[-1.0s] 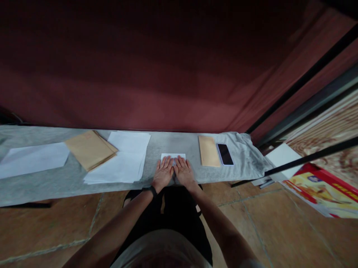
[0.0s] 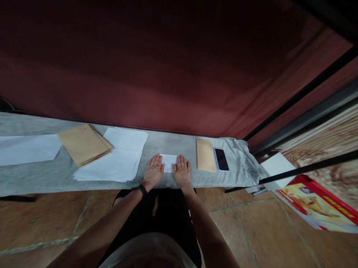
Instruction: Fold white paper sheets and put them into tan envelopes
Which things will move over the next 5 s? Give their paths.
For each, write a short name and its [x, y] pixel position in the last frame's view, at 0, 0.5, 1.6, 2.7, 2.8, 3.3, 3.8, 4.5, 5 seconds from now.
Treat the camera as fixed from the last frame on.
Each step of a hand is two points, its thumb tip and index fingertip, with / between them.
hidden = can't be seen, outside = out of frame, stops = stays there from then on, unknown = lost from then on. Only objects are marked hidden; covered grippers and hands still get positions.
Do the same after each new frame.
right hand: [174, 166]/[178, 157] [175, 166]/[177, 158] [182, 166]/[182, 161] [174, 168]/[178, 160] [174, 168]/[178, 160] [175, 168]/[178, 159] [172, 177]/[172, 168] [177, 178]/[174, 173] [179, 178]/[175, 173]

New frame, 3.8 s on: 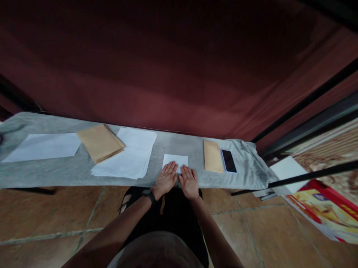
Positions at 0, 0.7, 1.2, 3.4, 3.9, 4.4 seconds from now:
tan envelope: [99, 143] [99, 143] [99, 143] hidden [146, 165] [149, 172]
left hand: [175, 175]/[178, 166] [186, 165]/[188, 158] [181, 176]/[184, 168] unknown
right hand: [180, 176]/[180, 167] [185, 177]/[182, 172] [187, 177]/[183, 172] [174, 174]/[175, 164] [163, 175]/[161, 171] [165, 181]/[164, 179]

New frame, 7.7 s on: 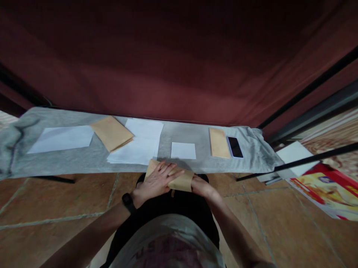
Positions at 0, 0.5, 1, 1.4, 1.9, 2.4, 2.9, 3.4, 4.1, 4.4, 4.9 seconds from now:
folded white paper sheet: [183, 150] [183, 150] [184, 150] [184, 146] [195, 151] [191, 145] [188, 149] [187, 152] [184, 153] [183, 152] hidden
tan envelope: [169, 176] [148, 159] [144, 161] [142, 162] [147, 161] [151, 160] [152, 161] [153, 161] [159, 159] [162, 158] [162, 159]
left hand: [168, 186]/[183, 171] [151, 167]/[155, 146] [148, 170]/[150, 149] [147, 171]/[149, 150] [152, 171]/[154, 149] [157, 170]/[157, 148] [159, 170]/[158, 148] [160, 170]/[160, 148] [164, 169]/[167, 148] [166, 169]/[170, 148] [167, 169]/[172, 149]

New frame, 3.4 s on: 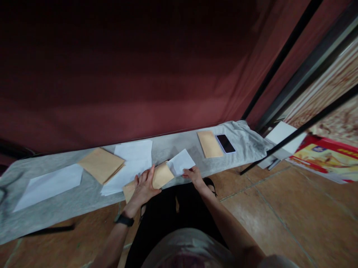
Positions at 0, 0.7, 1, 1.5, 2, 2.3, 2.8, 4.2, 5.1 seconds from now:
tan envelope: [149, 181] [154, 177] [156, 175] [157, 176] [169, 156] stops
left hand: [158, 189]/[153, 166] [162, 186]/[159, 164] [163, 185]/[162, 163] [164, 185]/[164, 164] [167, 170]/[159, 164] [173, 168]/[170, 161] unknown
right hand: [182, 169]/[184, 168] [184, 165]/[186, 167] [178, 170]/[179, 173] [178, 171]/[180, 169] [180, 170]/[182, 168] [182, 166]/[182, 164] [182, 168]/[177, 163] stops

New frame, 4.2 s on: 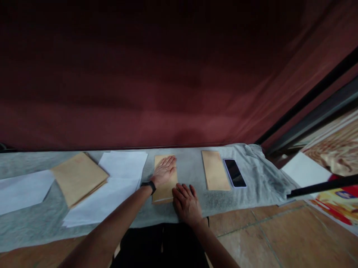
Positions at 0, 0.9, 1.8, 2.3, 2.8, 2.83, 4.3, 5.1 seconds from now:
left hand: [174, 168]/[176, 160] [163, 203]/[167, 196] [161, 207]/[167, 197] [167, 217]/[169, 200] [169, 218]/[170, 199] [169, 218]/[170, 199] [176, 167]/[175, 158] [174, 192]/[176, 180]
right hand: [175, 199]/[172, 190] [176, 199]/[174, 191] [168, 209]/[167, 196] [167, 204]/[165, 192] [165, 173]/[165, 165] [165, 172]/[166, 164] [169, 212]/[169, 195] [171, 210]/[170, 197]

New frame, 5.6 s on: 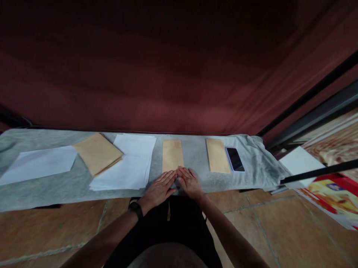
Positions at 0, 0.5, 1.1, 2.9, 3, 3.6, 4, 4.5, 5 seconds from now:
left hand: [175, 191]/[177, 176] [175, 190]/[178, 176] [175, 189]/[178, 177] [168, 175]/[171, 166] [168, 176]/[172, 169] [178, 185]/[181, 174] [178, 186]/[180, 174] [178, 185]/[179, 173] [177, 187]/[180, 176]
right hand: [179, 179]/[176, 171] [177, 157]/[175, 149] [175, 164]/[174, 157] [182, 177]/[179, 181] [184, 174]/[181, 170] [180, 155]/[179, 147] [180, 158]/[179, 151] [179, 180]/[176, 169] [179, 191]/[179, 179]

